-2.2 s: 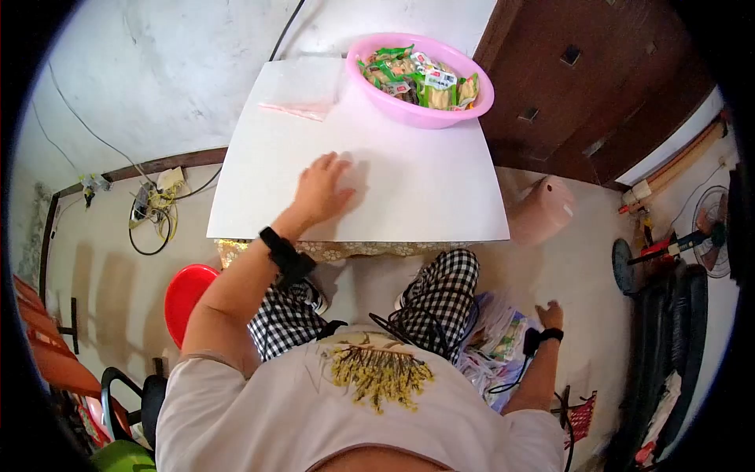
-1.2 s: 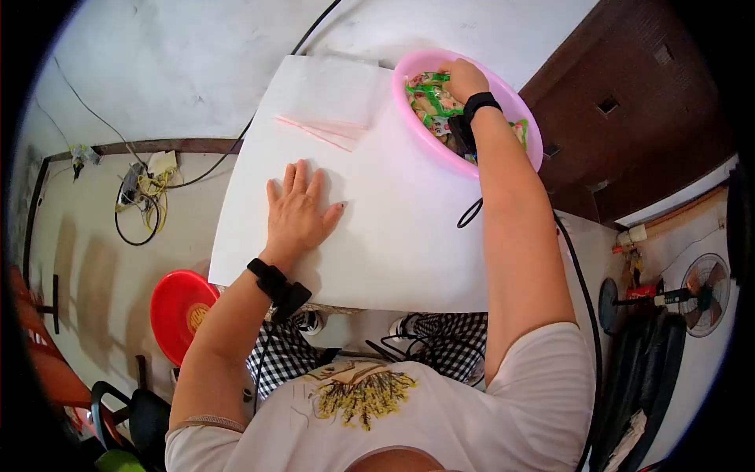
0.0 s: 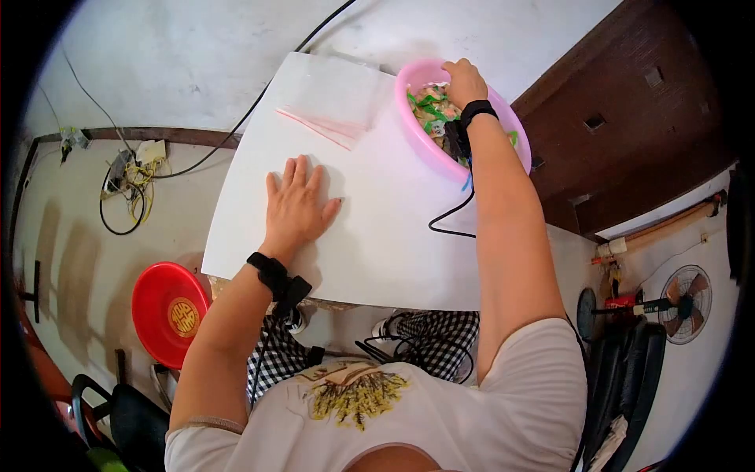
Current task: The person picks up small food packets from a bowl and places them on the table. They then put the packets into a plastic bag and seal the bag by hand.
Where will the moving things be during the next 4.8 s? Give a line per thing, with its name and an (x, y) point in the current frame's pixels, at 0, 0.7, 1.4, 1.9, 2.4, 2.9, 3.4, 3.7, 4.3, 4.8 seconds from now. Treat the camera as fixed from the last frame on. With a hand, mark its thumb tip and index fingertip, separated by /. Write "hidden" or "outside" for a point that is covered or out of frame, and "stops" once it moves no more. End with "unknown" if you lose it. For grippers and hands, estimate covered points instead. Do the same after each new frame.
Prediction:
green-edged snack packet: (439, 92) (467, 68) (389, 218) (383, 214) (376, 227) (376, 215) (365, 198) stops
green-edged snack packet: hidden hidden hidden hidden hidden hidden hidden hidden (448, 98) (436, 190)
left hand: (331, 201)/(317, 167) (333, 202)/(317, 169) (363, 200)/(358, 180) (360, 209)/(364, 207) (353, 225)/(360, 226) (365, 253)/(368, 226) (385, 264)/(375, 215) (384, 262)/(372, 214) (381, 261)/(372, 216) (382, 262)/(373, 221)
right hand: (448, 80)/(442, 70) (489, 51)/(489, 65) (395, 172)/(401, 181) (398, 227)/(399, 223) (399, 228)/(403, 225) (392, 187)/(392, 181) (440, 127)/(442, 132) (434, 99)/(448, 109) (473, 82)/(476, 90) (448, 153)/(448, 157)

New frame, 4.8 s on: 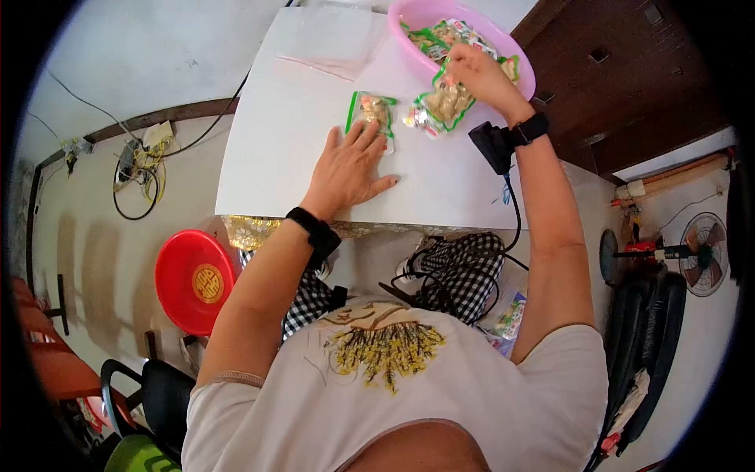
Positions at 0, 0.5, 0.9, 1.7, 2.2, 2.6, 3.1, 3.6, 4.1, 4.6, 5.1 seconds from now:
green-edged snack packet: (440, 104) (414, 132) (410, 126) (390, 115) stops
green-edged snack packet: hidden hidden hidden hidden (451, 22) (473, 94) (431, 125) stops
green-edged snack packet: hidden hidden hidden hidden hidden hidden hidden hidden hidden (445, 41) (369, 139)
left hand: (394, 177)/(380, 138) (394, 178)/(380, 137) (394, 176)/(376, 135) (394, 173)/(384, 134) (389, 172)/(385, 134) (389, 171)/(384, 135) (388, 171)/(383, 135) (388, 172)/(383, 134) (390, 171)/(383, 134) (388, 172)/(380, 129) (370, 173)/(364, 152)
right hand: (446, 65)/(446, 69) (407, 94)/(408, 91) (409, 152)/(410, 110) (453, 32)/(441, 21) (455, 28)/(456, 9) (453, 106)/(474, 68) (432, 130)/(443, 110) (462, 62)/(461, 59) (437, 44)/(446, 47) (468, 39)/(459, 29) (387, 160)/(383, 147)

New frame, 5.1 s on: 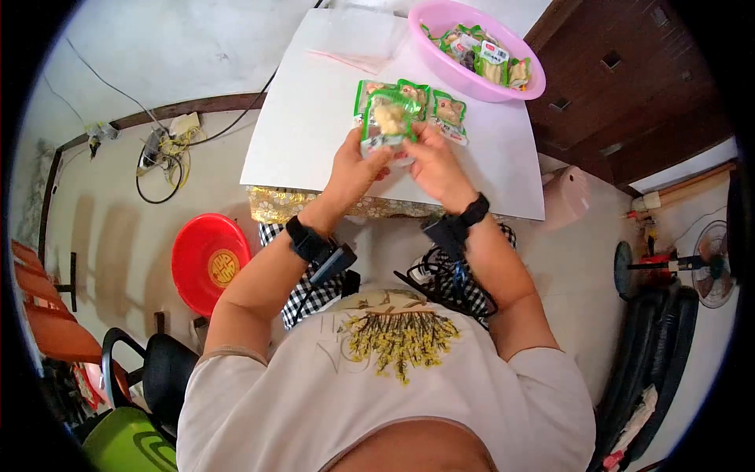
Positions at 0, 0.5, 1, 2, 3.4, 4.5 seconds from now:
green-edged snack packet: (448, 117) (448, 117) (446, 109) (433, 109) stops
green-edged snack packet: (388, 125) (334, 96) (318, 92) stops
left hand: (388, 148)/(383, 132) (325, 116)/(334, 99) (382, 146)/(388, 113) (381, 191)/(379, 148) stops
right hand: (404, 138)/(400, 127) (423, 173)/(419, 168) (419, 144)/(420, 110) (366, 59)/(367, 55) (343, 59)/(347, 58) (347, 64)/(349, 62)

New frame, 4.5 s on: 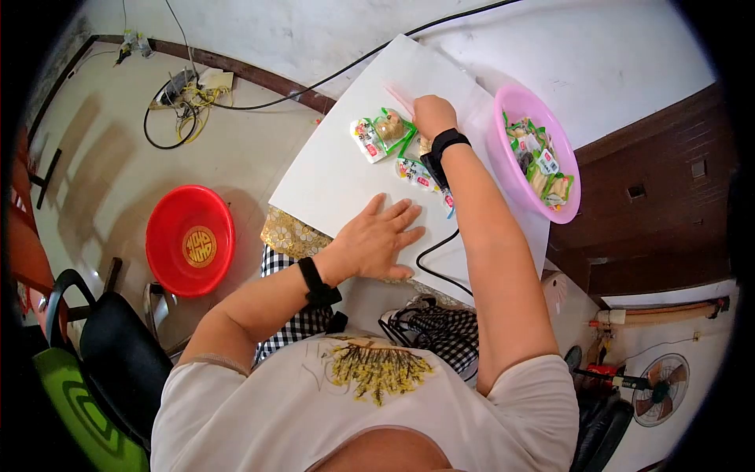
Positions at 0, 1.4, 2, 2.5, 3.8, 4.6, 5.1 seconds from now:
green-edged snack packet: (382, 135) (382, 135) (382, 135) (382, 135) (373, 143) (378, 287) (354, 246)
clear zip plastic bag: (436, 85) (445, 201) (443, 224) (459, 214) (444, 222) (408, 222) (355, 216)
left hand: (409, 271)/(421, 227) (439, 245)/(433, 235) (427, 242)/(425, 240) (431, 249)/(442, 226) (370, 142)/(363, 131) (359, 275)/(371, 268) (347, 256)/(354, 231)
right hand: (418, 116)/(420, 114) (460, 243)/(460, 244) (473, 253)/(472, 254) (455, 272)/(461, 274) (453, 279)/(457, 277) (425, 289)/(427, 286) (379, 280)/(376, 274)

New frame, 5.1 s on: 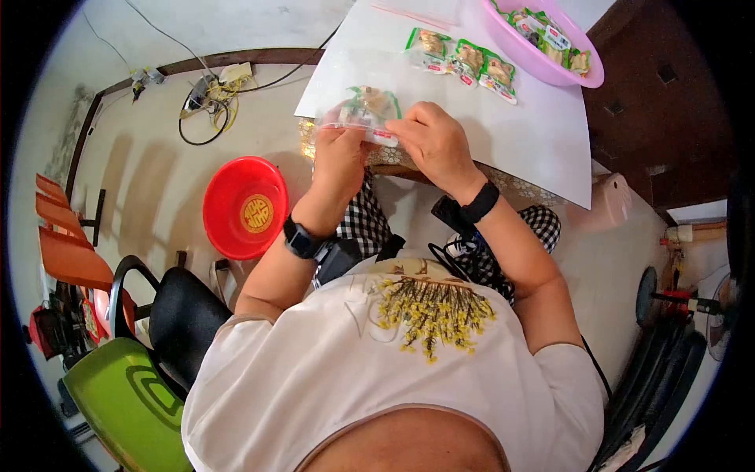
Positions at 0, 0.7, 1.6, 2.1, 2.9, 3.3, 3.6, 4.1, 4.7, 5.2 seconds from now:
green-edged snack packet: (429, 50) (429, 50) (429, 50) (429, 50) (432, 47) (439, 39) (383, 3) (322, 152) (361, 99) (380, 77)
green-edged snack packet: (369, 114) (353, 82) (340, 58) (341, 54) (356, 56) stops
clear zip plastic bag: (368, 97) (352, 84) (360, 78) (355, 77) (356, 71) (358, 65) (367, 84) (347, 77) (353, 72) (367, 73)
left hand: (364, 123)/(367, 102) (373, 129)/(376, 104) (363, 87)/(358, 64) (379, 95)/(364, 66) (435, 60)/(411, 33) (438, 44)/(423, 26) (375, 0)/(378, 1) (311, 149)/(320, 141) (351, 115)/(358, 101) (378, 120)/(378, 88)
right hand: (399, 135)/(393, 127) (391, 126)/(388, 119) (394, 126)/(391, 120) (381, 121)/(381, 117) (382, 135)/(385, 135) (380, 138)/(382, 134) (379, 133)/(383, 131) (379, 113)/(383, 112) (380, 116)/(373, 110) (385, 123)/(384, 117)

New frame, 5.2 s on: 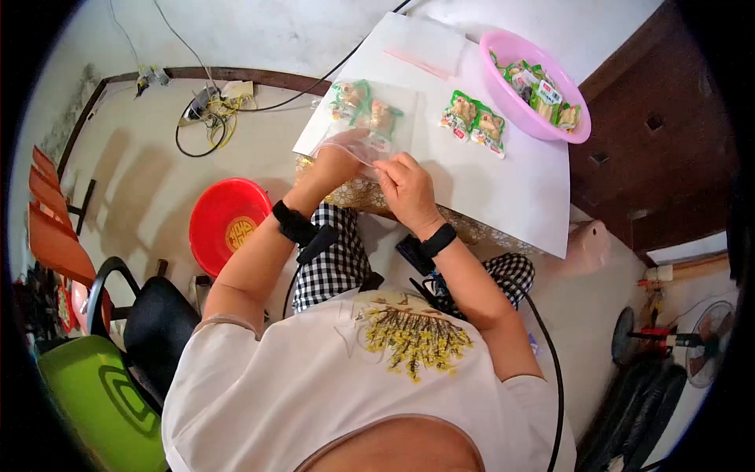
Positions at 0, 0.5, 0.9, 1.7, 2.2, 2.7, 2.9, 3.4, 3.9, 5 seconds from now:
green-edged snack packet: (379, 124) (391, 114) (403, 116) stops
green-edged snack packet: (460, 114) (460, 114) (460, 114) (465, 114) (447, 90) (326, 198) (356, 192) (382, 132) (388, 111) (414, 100)
clear zip plastic bag: (368, 122) (368, 118) (376, 129) (387, 114) (393, 142) (379, 132) (377, 127) (378, 125) (384, 127) (400, 112)
left hand: (372, 165)/(376, 135) (378, 145)/(376, 142) (387, 158)/(394, 135) (462, 129)/(450, 104) (445, 110)/(436, 103) (317, 220)/(323, 193) (347, 206)/(352, 191) (372, 153)/(377, 151) (396, 121)/(401, 108) (484, 129)/(466, 122)
right hand: (379, 172)/(379, 166) (384, 170)/(383, 164) (395, 181)/(394, 177) (397, 196)/(398, 190) (399, 195)/(402, 190) (399, 166)/(401, 167) (397, 162)/(397, 160) (398, 166)/(393, 157) (393, 177)/(388, 171) (398, 185)/(401, 182)

